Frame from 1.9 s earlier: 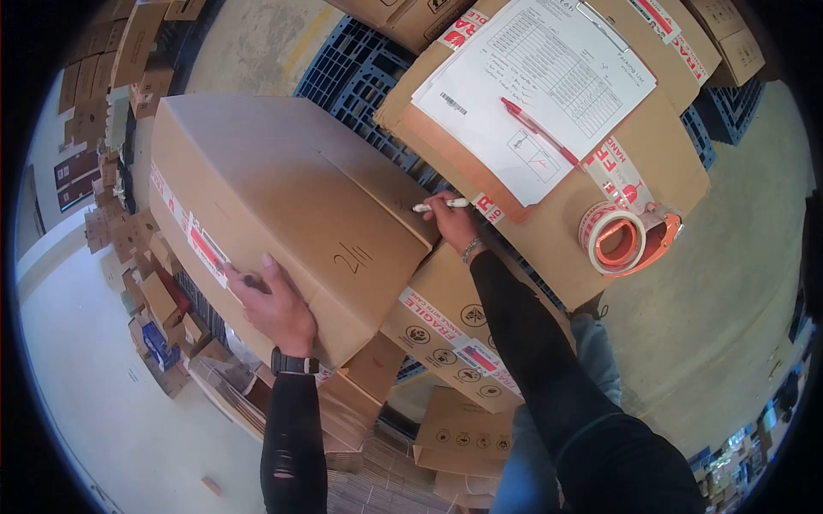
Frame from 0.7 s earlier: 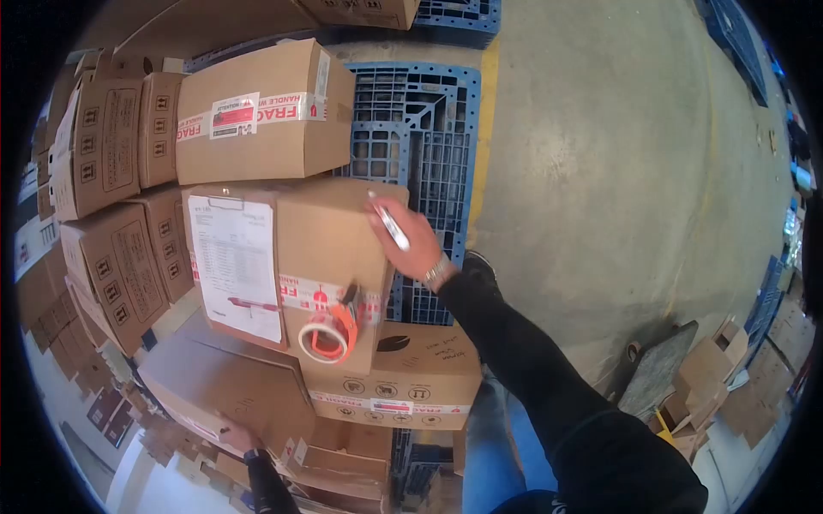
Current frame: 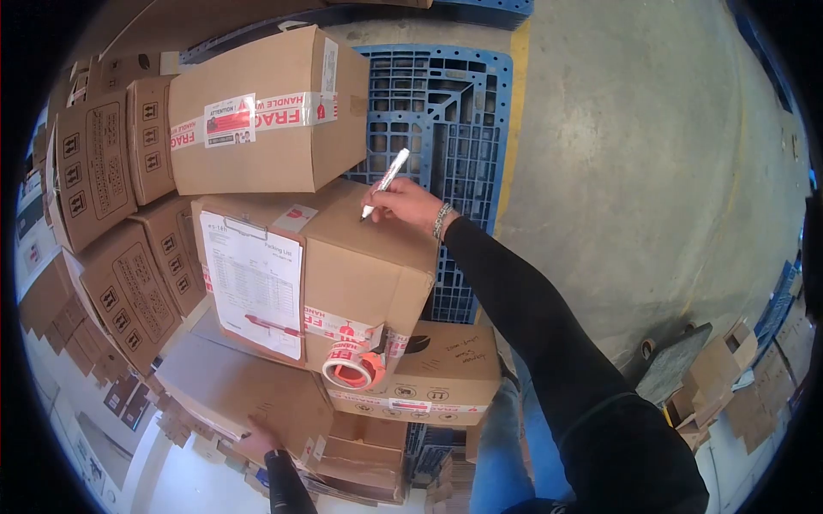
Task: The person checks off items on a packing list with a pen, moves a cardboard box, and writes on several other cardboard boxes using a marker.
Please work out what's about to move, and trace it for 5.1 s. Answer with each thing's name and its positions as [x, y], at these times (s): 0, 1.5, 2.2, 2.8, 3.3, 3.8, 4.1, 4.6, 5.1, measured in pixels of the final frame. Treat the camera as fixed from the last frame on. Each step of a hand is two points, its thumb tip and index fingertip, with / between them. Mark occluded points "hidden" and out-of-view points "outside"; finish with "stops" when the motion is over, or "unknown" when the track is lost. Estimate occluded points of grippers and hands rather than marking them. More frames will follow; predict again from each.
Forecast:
white marker pen: [387, 181] [455, 179] [460, 192] outside outside [301, 7] [300, 9] [313, 12] outside
black marker cap: [246, 436] [247, 434] [274, 471] [194, 198] [254, 111] [252, 106] [252, 104] [252, 100] [256, 112]
left hand: [248, 417]/[247, 427] [247, 414]/[247, 424] [266, 463]/[268, 458] [228, 159]/[218, 178] [256, 84]/[228, 128] [264, 83]/[227, 122] [263, 82]/[225, 120] [262, 77]/[224, 120] [266, 88]/[228, 129]
right hand: [371, 202]/[366, 208] [429, 180]/[424, 175] [427, 195]/[415, 194] outside outside [285, 18]/[283, 29] [285, 20]/[284, 31] [298, 22]/[298, 32] outside

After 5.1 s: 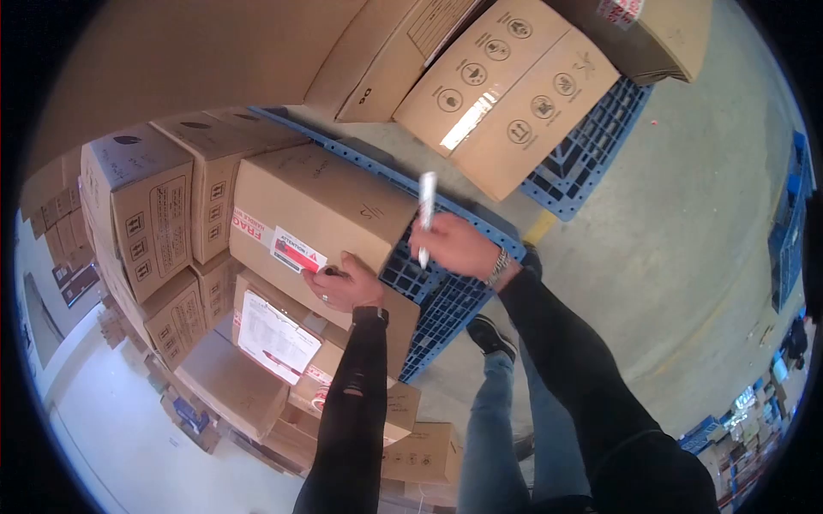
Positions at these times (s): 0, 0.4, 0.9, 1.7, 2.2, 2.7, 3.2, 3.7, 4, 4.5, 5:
white marker pen: [426, 218] hidden hidden [125, 210] [124, 118] [105, 115] [111, 113] [120, 111] [149, 89] [171, 99] [182, 93]
black marker cap: [331, 271] [320, 295] [367, 390] [120, 302] [122, 295] [125, 294] stops
left hand: [342, 254]/[305, 269] [340, 287]/[338, 270] [374, 389]/[381, 382] [116, 282]/[124, 298] [115, 274]/[123, 299] [121, 276]/[127, 296] [121, 276]/[122, 302] [120, 276]/[124, 297] [123, 279]/[127, 299] [127, 281]/[129, 298] [126, 281]/[120, 303]
right hand: [409, 237]/[415, 249] outside unknown

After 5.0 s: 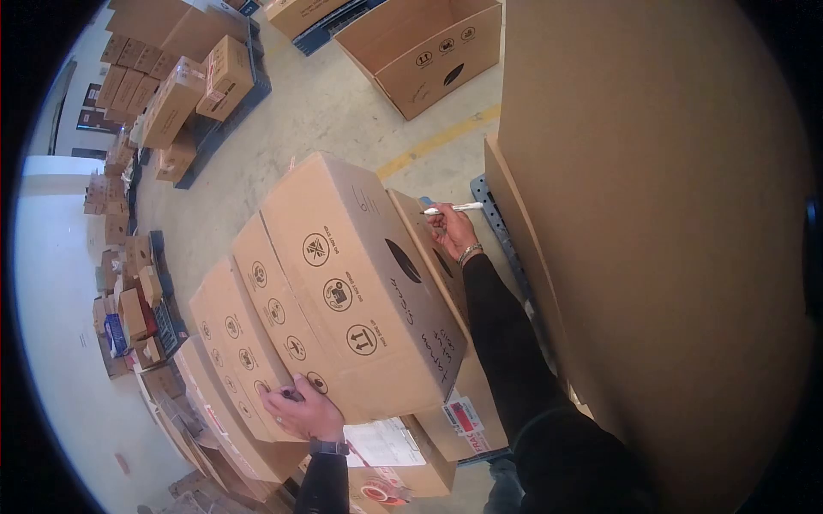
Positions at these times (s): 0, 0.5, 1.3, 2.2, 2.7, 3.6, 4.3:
white marker pen: [453, 208] [452, 212] [497, 270] [488, 272] [491, 278] [533, 329] hidden
left hand: [295, 377]/[261, 385] [294, 379]/[260, 386] [293, 378]/[291, 386] [293, 377]/[288, 384] [294, 378]/[291, 384] [299, 378]/[277, 389] unknown
right hand: [439, 204]/[435, 212] [437, 209]/[434, 217] [486, 265]/[481, 266] [477, 270]/[473, 274] [480, 275]/[477, 280] [518, 327]/[517, 328] [590, 511]/[593, 507]

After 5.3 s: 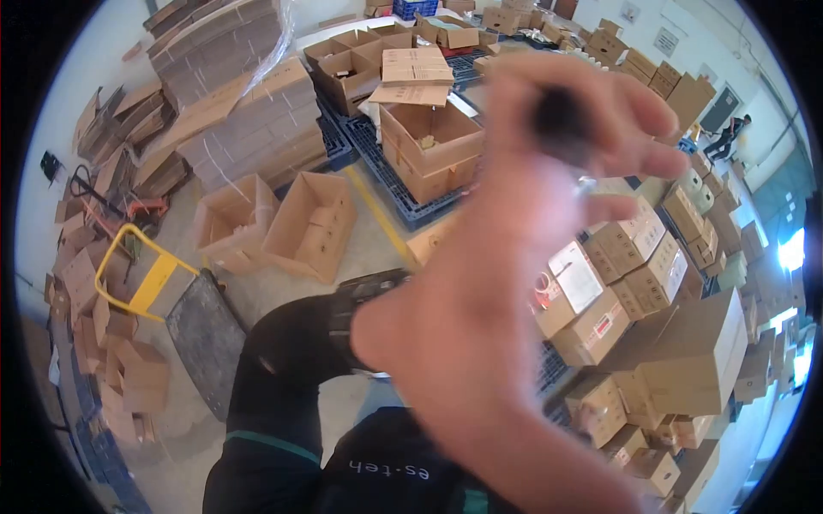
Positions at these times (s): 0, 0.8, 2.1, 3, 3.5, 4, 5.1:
white marker pen: hidden hidden [572, 214] [608, 110] [599, 158] [605, 161] [604, 209]
black marker cap: [561, 122] [305, 1] [459, 77] [553, 83] [588, 89] [660, 153] hidden
left hand: [490, 474]/[601, 320] [281, 11]/[315, 8] [463, 84]/[459, 80] [517, 49]/[511, 50] [588, 93]/[587, 93] [656, 153]/[658, 153] [615, 227]/[618, 232]
right hand: [580, 404]/[580, 407] [510, 288]/[507, 289] [568, 207]/[565, 211] [606, 106]/[605, 110] [602, 155]/[595, 158] [611, 164]/[610, 166] [607, 214]/[609, 216]

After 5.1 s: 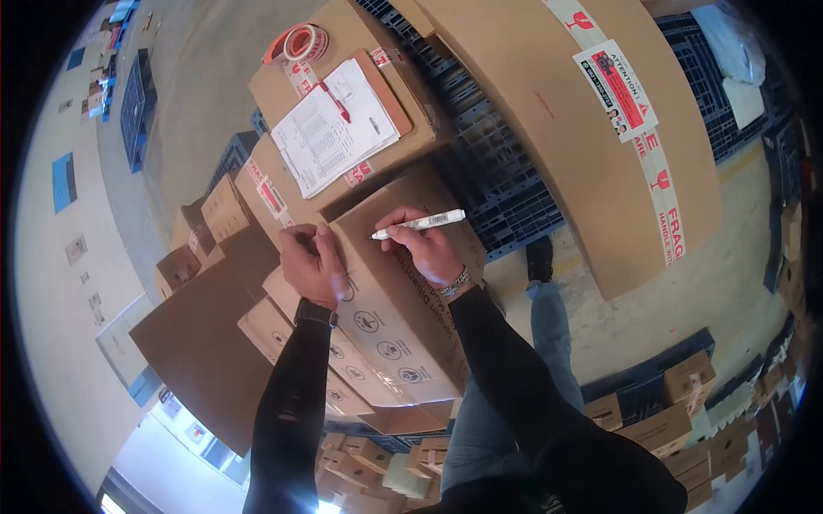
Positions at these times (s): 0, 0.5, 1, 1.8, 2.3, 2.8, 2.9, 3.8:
white marker pen: [419, 225] [415, 216] [420, 217] [467, 198] [445, 189] [446, 187] [444, 191] [460, 181]
right hand: [391, 227]/[381, 230] [389, 222]/[381, 229] [392, 229]/[391, 238] [450, 196]/[443, 198] [426, 194]/[422, 199] [427, 189]/[424, 196] [426, 196]/[424, 204] [446, 180]/[440, 182]

